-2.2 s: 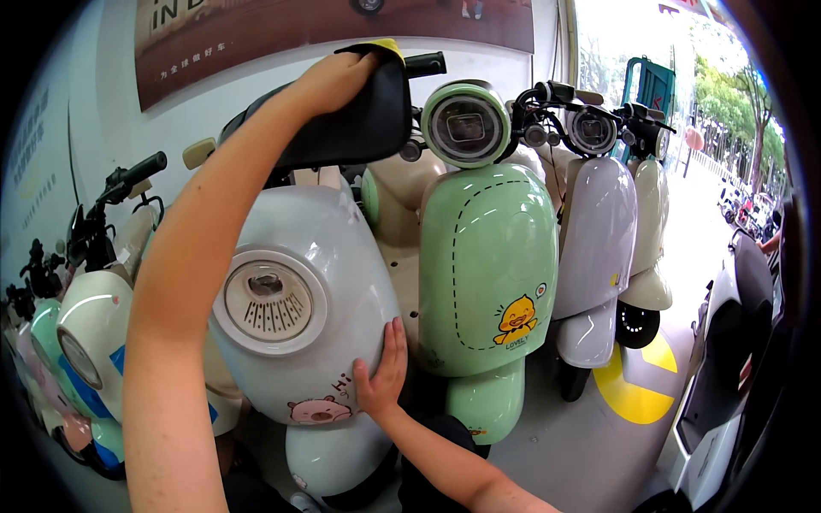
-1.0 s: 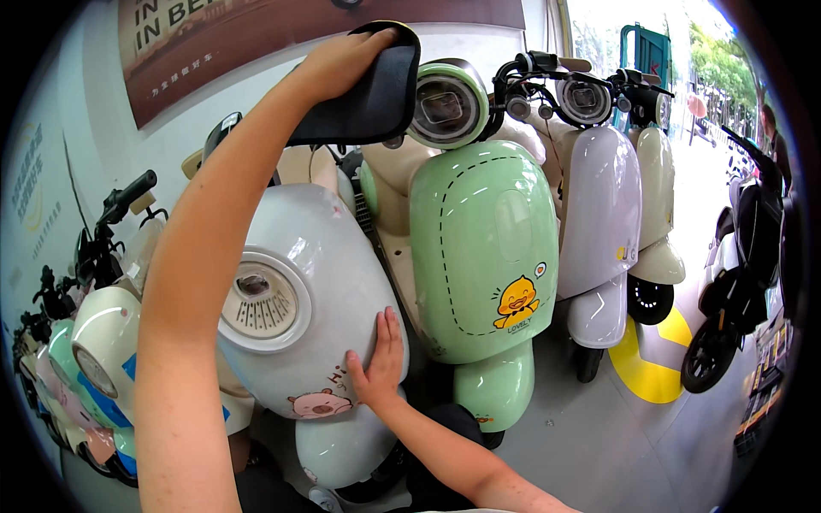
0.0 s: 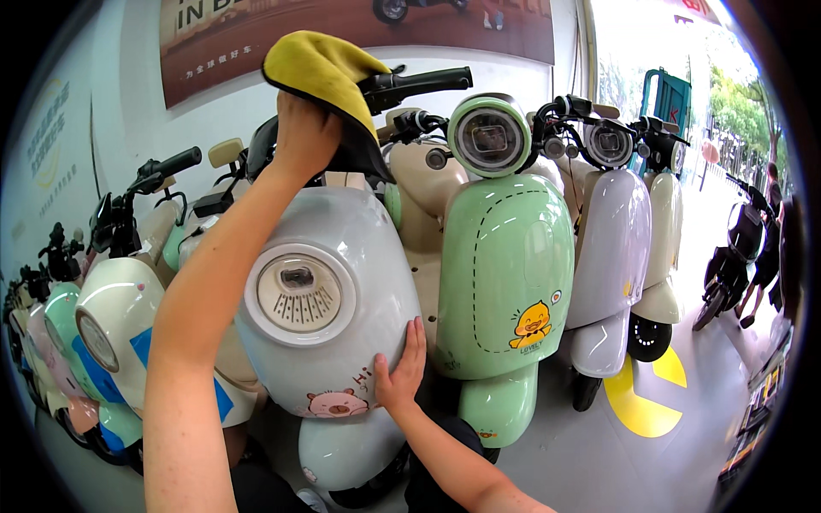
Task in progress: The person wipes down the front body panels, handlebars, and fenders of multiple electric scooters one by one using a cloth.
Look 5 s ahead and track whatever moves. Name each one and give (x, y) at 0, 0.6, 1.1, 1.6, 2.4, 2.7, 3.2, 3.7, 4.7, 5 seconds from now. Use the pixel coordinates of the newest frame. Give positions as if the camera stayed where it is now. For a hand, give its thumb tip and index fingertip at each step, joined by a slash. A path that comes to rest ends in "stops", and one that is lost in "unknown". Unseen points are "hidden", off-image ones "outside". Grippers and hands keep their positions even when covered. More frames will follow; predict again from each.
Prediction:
yellow and dark gray cloth: (328, 90) (224, 161) (228, 261) (193, 315) (171, 289) (181, 262) (252, 187) (247, 180) (162, 244) (234, 268)
left hand: (331, 113)/(334, 83) (222, 135)/(219, 118) (224, 240)/(211, 218) (193, 302)/(175, 281) (186, 259)/(178, 249) (202, 238)/(195, 229) (249, 180)/(246, 163) (254, 176)/(249, 156) (210, 267)/(210, 257) (267, 295)/(265, 281)

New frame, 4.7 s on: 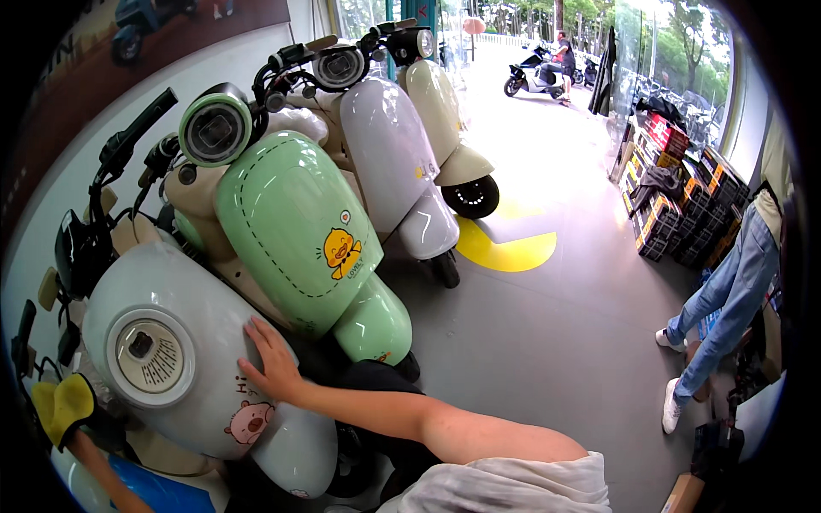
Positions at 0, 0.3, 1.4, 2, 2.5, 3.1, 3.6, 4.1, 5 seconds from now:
yellow and dark gray cloth: (63, 408) (110, 379) (387, 291) (412, 266) (418, 194) (214, 136) (161, 183) (174, 158) (193, 145)
left hand: (100, 396)/(95, 388) (144, 381)/(135, 371) (340, 395)/(324, 369) unknown
right hand: (244, 371)/(243, 335) (268, 504)/(246, 497) (359, 302)/(360, 283) (387, 270)/(390, 250) (395, 192)/(398, 169) (193, 165)/(184, 140) (147, 174)/(147, 164) (150, 156)/(168, 125) (182, 132)/(183, 92)

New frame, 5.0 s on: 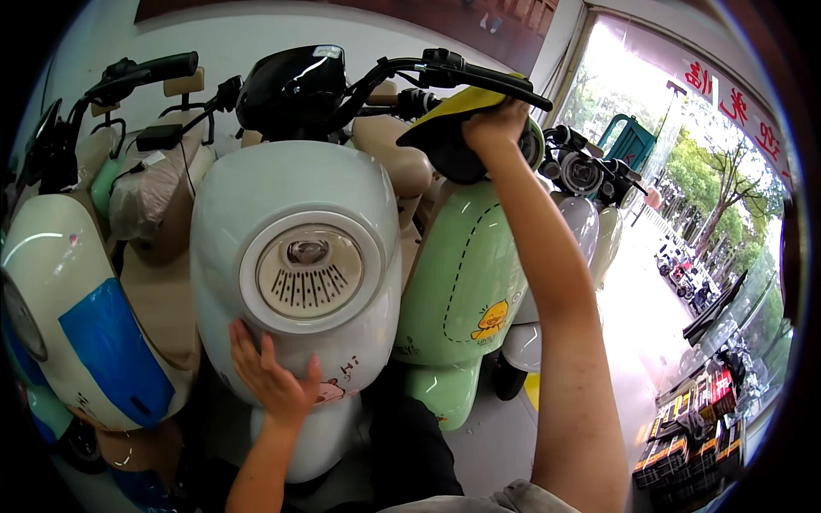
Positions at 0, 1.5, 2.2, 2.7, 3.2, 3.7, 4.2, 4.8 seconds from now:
yellow and dark gray cloth: (462, 128) (477, 140) (499, 159) (495, 155) (481, 145) (481, 159) (495, 168) (526, 195)
right hand: (466, 109)/(491, 81) (470, 89)/(480, 70) (523, 136)/(533, 133) (455, 154)/(470, 113) (481, 105)/(507, 103) (463, 154)/(453, 138) (476, 173)/(498, 124) (527, 178)/(553, 144)

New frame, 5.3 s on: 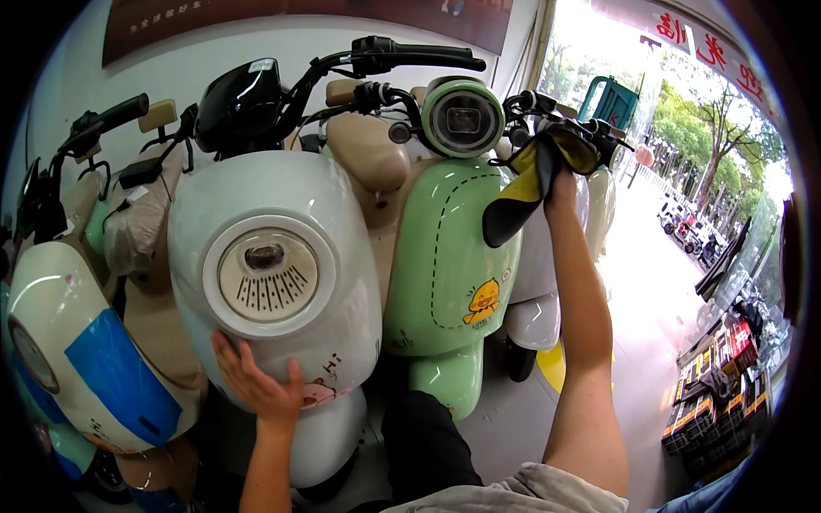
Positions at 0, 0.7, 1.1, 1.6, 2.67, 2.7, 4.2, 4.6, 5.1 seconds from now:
yellow and dark gray cloth: (536, 173) (524, 291) (496, 317) (380, 375) (339, 432) (339, 431) (337, 486) (298, 484) (262, 483)
left hand: (289, 359)/(239, 338) (287, 357)/(236, 336) (301, 352)/(247, 331) (301, 476)/(290, 467) (163, 493)/(123, 478) (164, 494)/(124, 479) outside outside outside
right hand: (555, 153)/(549, 142) (551, 272)/(532, 263) (495, 300)/(482, 286) (361, 386)/(349, 367) (323, 424)/(312, 410) (324, 424)/(314, 410) (318, 485)/(319, 466) (284, 485)/(283, 463) (240, 466)/(226, 456)

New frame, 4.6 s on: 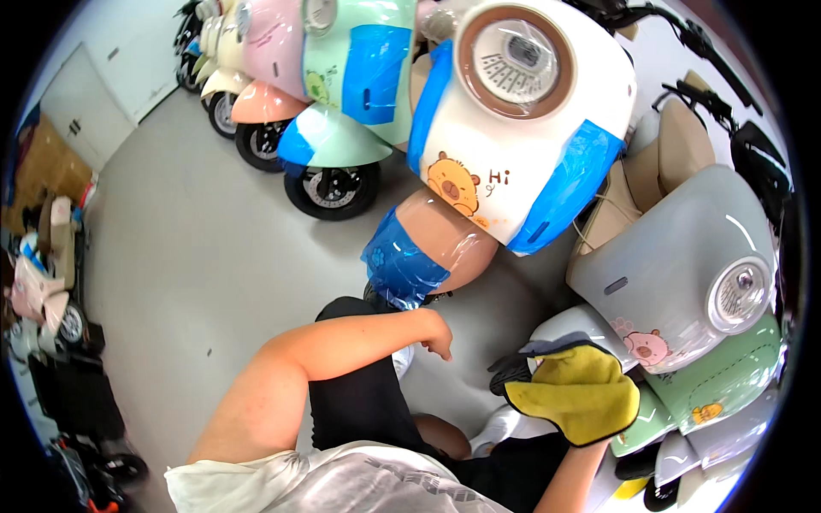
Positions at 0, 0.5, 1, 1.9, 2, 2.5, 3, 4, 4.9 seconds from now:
yellow and dark gray cloth: (575, 387) (568, 363) (538, 353) (513, 352) (506, 349) (413, 325) (371, 279) (375, 221) (401, 103)
small brown stool: (440, 436) (440, 436) (440, 436) (391, 424) (372, 414) (322, 373) (317, 346) stops
left hand: (445, 363)/(426, 352) (425, 341)/(396, 330) (456, 358)/(439, 341) (386, 428)/(391, 408) (373, 420)/(378, 400) (320, 378)/(335, 363) (335, 335)/(346, 314) (328, 240)/(336, 227) (345, 232)/(355, 222)
right hand: (571, 379)/(582, 365) (585, 342)/(568, 320) (560, 339)/(543, 320) (536, 330)/(532, 319) (526, 325)/(524, 315) (438, 292)/(452, 283) (359, 264)/(376, 251) (369, 215)/(380, 205) (419, 80)/(430, 75)

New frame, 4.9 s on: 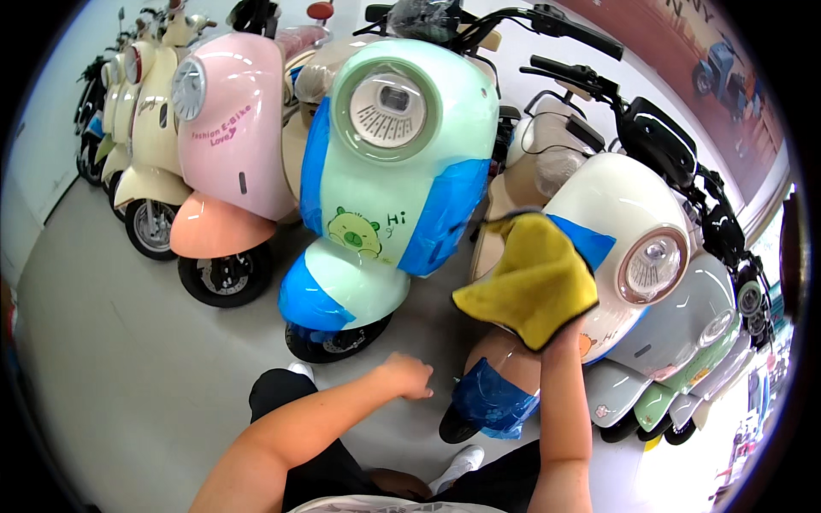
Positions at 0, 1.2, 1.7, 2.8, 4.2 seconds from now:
yellow and dark gray cloth: (530, 280) (388, 87) (356, 138) (345, 122) (338, 239)
left hand: (428, 395)/(420, 375) (433, 418)/(425, 399) (428, 416)/(418, 397) (422, 411)/(420, 399) (401, 382)/(387, 362)
right hand: (566, 265)/(552, 243) (350, 53)/(372, 49) (311, 152)/(318, 116) (308, 94)/(313, 77) (317, 232)/(297, 210)

